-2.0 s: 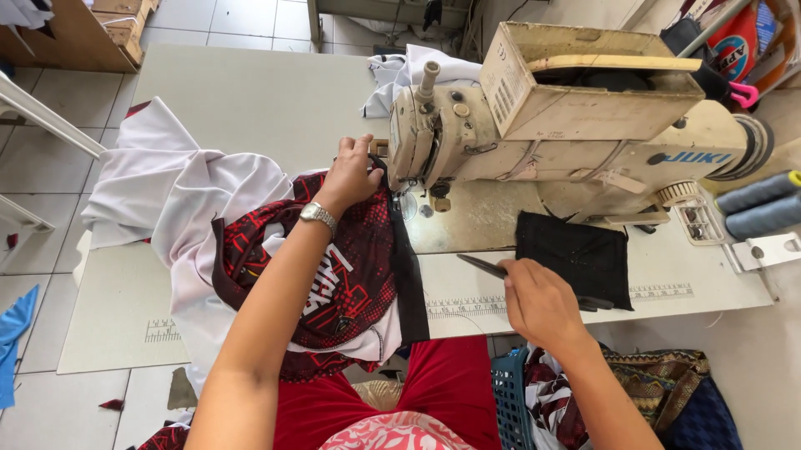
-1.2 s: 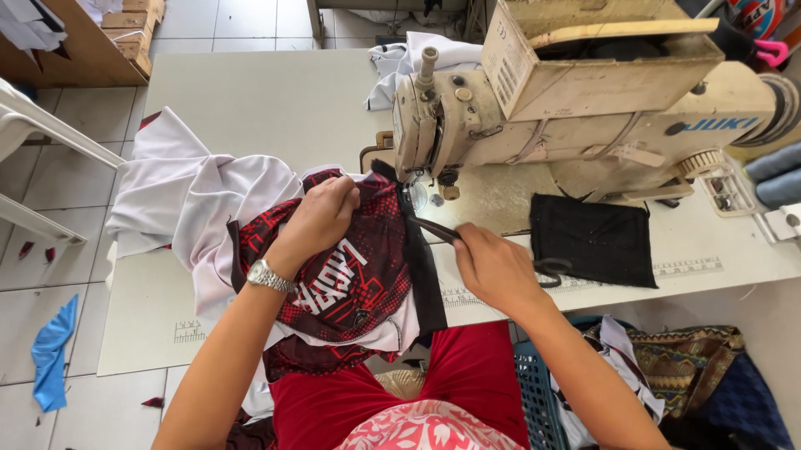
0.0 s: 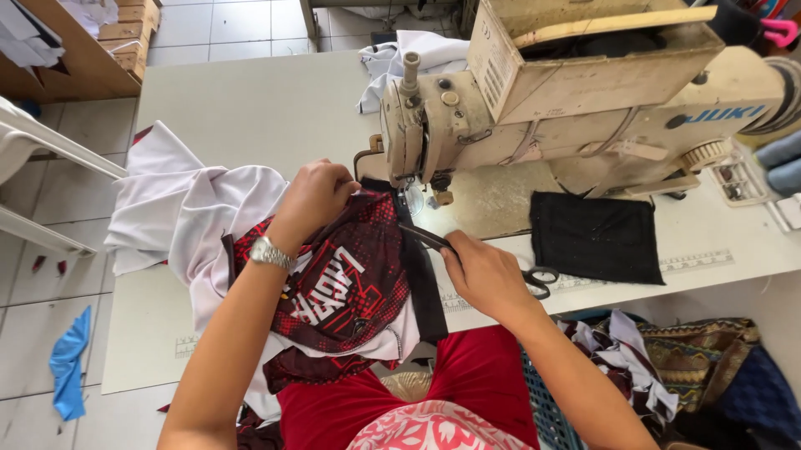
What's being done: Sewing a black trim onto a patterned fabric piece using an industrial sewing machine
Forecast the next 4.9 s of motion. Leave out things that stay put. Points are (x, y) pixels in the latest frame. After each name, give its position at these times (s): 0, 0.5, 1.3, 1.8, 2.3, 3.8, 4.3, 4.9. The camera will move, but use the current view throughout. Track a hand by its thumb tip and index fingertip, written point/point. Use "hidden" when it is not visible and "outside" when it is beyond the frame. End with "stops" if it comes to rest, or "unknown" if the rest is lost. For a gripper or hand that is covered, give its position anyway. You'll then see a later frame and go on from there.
black metal scissors: (479, 260) (439, 249) (582, 228) stops
red, black and white patterned jersey: (269, 244) (270, 257) (268, 243) (280, 234) (284, 236) (266, 241) (265, 243) (265, 248)
black trim strip: (419, 269) (419, 269) (419, 269) (462, 242) (427, 257) (409, 249) (408, 251) (414, 264)
left hand: (355, 186)/(352, 187) (359, 229)/(358, 231) (379, 295)/(378, 296) (389, 268)/(390, 258) (404, 242)/(405, 246) (406, 243)/(409, 231) (395, 228)/(395, 217) (378, 344)/(371, 324)
right hand: (444, 253)/(447, 251) (396, 236)/(410, 233) (537, 215)/(536, 201) (502, 272)/(506, 263) (419, 376)/(409, 368) (415, 261)/(424, 246) (413, 271)/(416, 240) (400, 323)/(390, 307)

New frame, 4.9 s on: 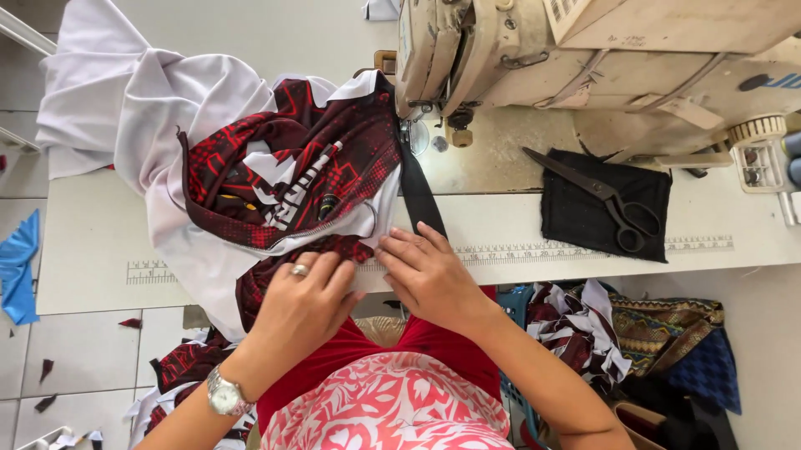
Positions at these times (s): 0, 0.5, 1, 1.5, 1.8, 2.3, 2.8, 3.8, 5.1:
black metal scissors: (601, 191) (592, 197) (598, 190) (476, 263) (521, 245) (615, 202) (617, 194) stops
red, black and white patterned jersey: (232, 169) (220, 167) (216, 173) (217, 172) (217, 170) (217, 164) (227, 169) (246, 156) (243, 157)
black trim strip: (421, 200) (421, 200) (421, 200) (421, 200) (421, 200) (421, 200) (449, 213) (471, 202) (433, 188)
left hand: (357, 293)/(352, 272) (332, 258)/(335, 257) (356, 254)/(357, 249) (356, 260)/(360, 258) (345, 261)/(346, 243) (355, 263)/(355, 236) (373, 268)/(374, 234) (412, 215)/(412, 207) (416, 262)/(416, 263)
right hand: (384, 273)/(375, 255) (549, 198)/(558, 167) (552, 174)/(561, 163) (396, 259)/(407, 260) (457, 231)/(459, 225) (538, 194)/(545, 176) (457, 244)/(458, 232) (426, 329)/(416, 325) (430, 278)/(416, 264)

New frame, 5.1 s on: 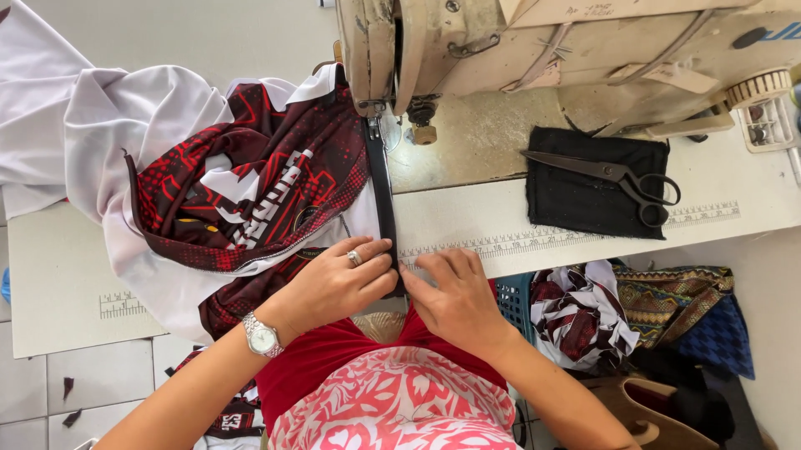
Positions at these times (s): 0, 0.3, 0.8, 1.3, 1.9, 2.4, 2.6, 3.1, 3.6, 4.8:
red, black and white patterned jersey: (194, 188) (187, 185) (179, 182) (179, 175) (174, 141) (167, 118) (166, 118) (177, 114) (174, 121) (122, 151)
black trim strip: (384, 212) (378, 206) (365, 193) (361, 182) (370, 183) (375, 181) (374, 189) (371, 193) (370, 191) (409, 200)
left hand: (394, 275)/(395, 275) (389, 291)/(391, 278) (364, 286)/(379, 268) (362, 244)/(373, 229) (359, 201)/(367, 182) (352, 170)/(360, 153) (361, 165)/(361, 149) (376, 172)/(359, 141) (376, 151)/(353, 111) (225, 177)/(194, 174)
right hand: (414, 286)/(397, 272) (408, 286)/(401, 281) (412, 277)/(386, 261) (415, 235)/(375, 217) (411, 187)/(372, 174) (396, 196)/(385, 169) (385, 242)/(395, 217) (380, 302)/(377, 305) (382, 326)/(366, 319) (336, 258)/(326, 252)

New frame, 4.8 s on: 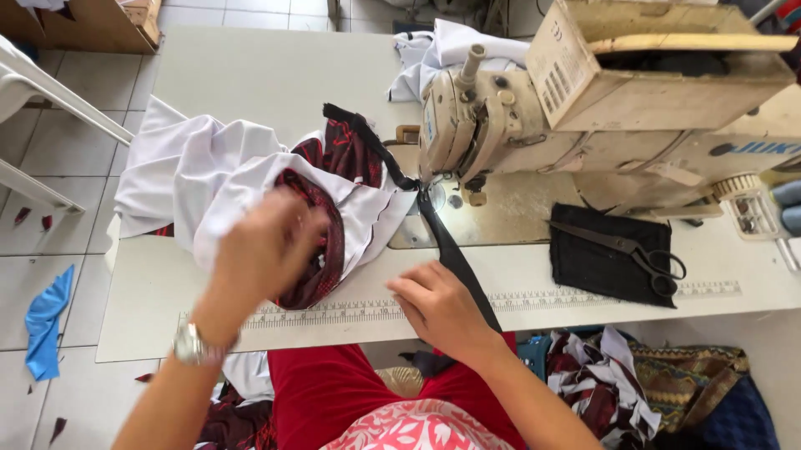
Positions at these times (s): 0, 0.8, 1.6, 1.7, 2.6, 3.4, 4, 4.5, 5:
red, black and white patterned jersey: (257, 194) (292, 220) (289, 214) (289, 216) (290, 216) (284, 212) (280, 215) stops
black trim strip: (447, 247) (447, 247) (456, 245) (458, 254) (442, 228) (431, 256) (434, 254) (434, 260) (460, 240)
left hand: (322, 220)/(300, 216) (375, 315)/(398, 293) (420, 240)/(423, 231) (420, 241)/(425, 227) (423, 212)/(422, 219) (421, 219)/(420, 225) (424, 249)/(429, 229) (416, 226)/(422, 213) (363, 332)/(359, 336)
right hand: (395, 295)/(387, 289) (425, 296)/(425, 294) (443, 275)/(453, 255) (456, 269)/(470, 251) (437, 282)/(424, 256) (454, 232)/(432, 216) (450, 230)/(429, 222) (452, 235)/(438, 221) (463, 288)/(462, 266)

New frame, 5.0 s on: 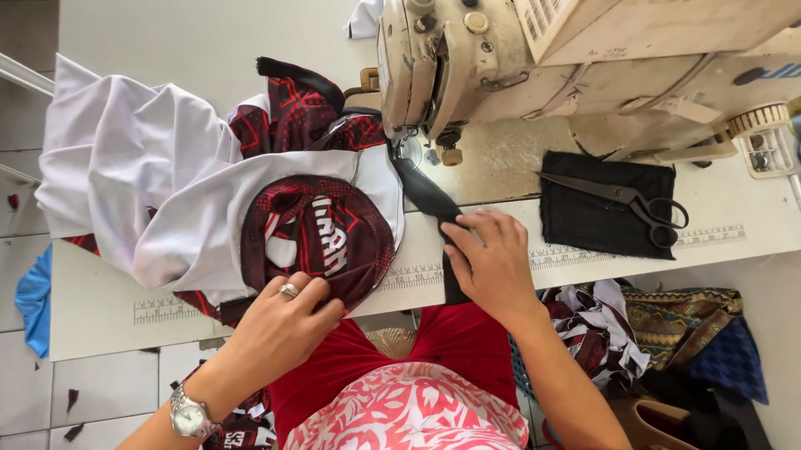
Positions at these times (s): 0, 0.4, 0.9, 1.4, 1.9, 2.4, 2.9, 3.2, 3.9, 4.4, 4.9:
red, black and white patterned jersey: (219, 194) (231, 197) (223, 196) (227, 195) (233, 190) (242, 187) (232, 190) (226, 190) (220, 179) (218, 176) (226, 209)
black trim strip: (434, 202) (414, 201) (414, 201) (414, 201) (438, 208) (414, 218) (401, 208) (399, 205) (400, 216) (403, 224) (418, 206)
left hand: (332, 310)/(328, 315) (386, 303)/(382, 295) (359, 255)/(358, 228) (390, 227)/(403, 215) (391, 222)/(403, 208) (397, 217)/(399, 215) (402, 226)/(407, 222) (395, 250)/(401, 233) (391, 201)/(399, 179) (384, 231)/(386, 200) (406, 343)/(389, 333)
right hand: (443, 253)/(441, 230) (401, 263)/(392, 258) (385, 260)/(377, 252) (395, 251)/(387, 249) (453, 239)/(457, 229) (395, 330)/(380, 322) (410, 264)/(409, 247) (411, 264)/(404, 248) (413, 204)/(411, 196) (414, 273)/(422, 251) (403, 277)/(389, 268)

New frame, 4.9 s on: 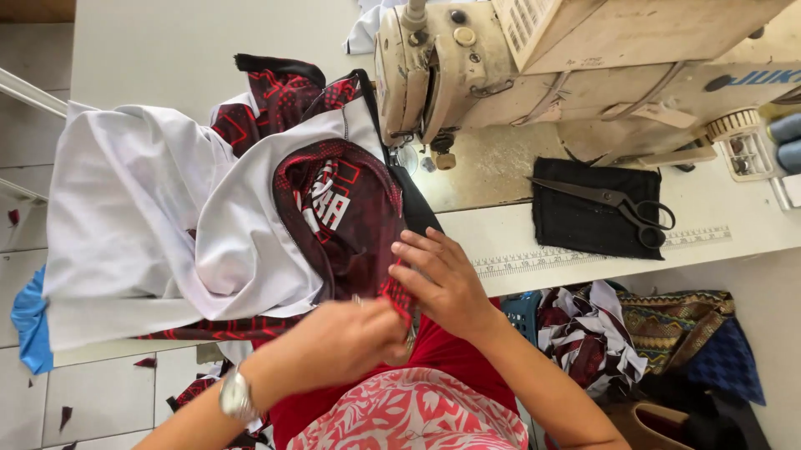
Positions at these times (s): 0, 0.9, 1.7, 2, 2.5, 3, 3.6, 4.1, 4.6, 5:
red, black and white patterned jersey: (235, 212) (240, 209) (247, 198) (245, 199) (231, 201) (226, 199) (231, 197) (249, 190) (244, 189) (234, 190)
black trim strip: (417, 210) (453, 203) (408, 204) (406, 216) (401, 210) (407, 219) (444, 220) (413, 244) (409, 230) (404, 225)
left hand: (405, 342)/(389, 332) (400, 241)/(410, 207) (401, 209)/(403, 209) (409, 217)/(408, 216) (402, 232)/(409, 219) (397, 198)/(405, 188) (406, 242)/(407, 213) (405, 240)/(405, 239) (418, 256)/(417, 256) (408, 270)/(411, 263)
right hand: (403, 278)/(389, 270) (475, 221)/(477, 213) (405, 295)/(398, 259) (409, 279)/(413, 260) (403, 272)/(414, 258) (401, 237)/(411, 218) (464, 249)/(457, 254) (418, 359)/(444, 351) (427, 277)/(422, 266) (424, 287)/(421, 277)

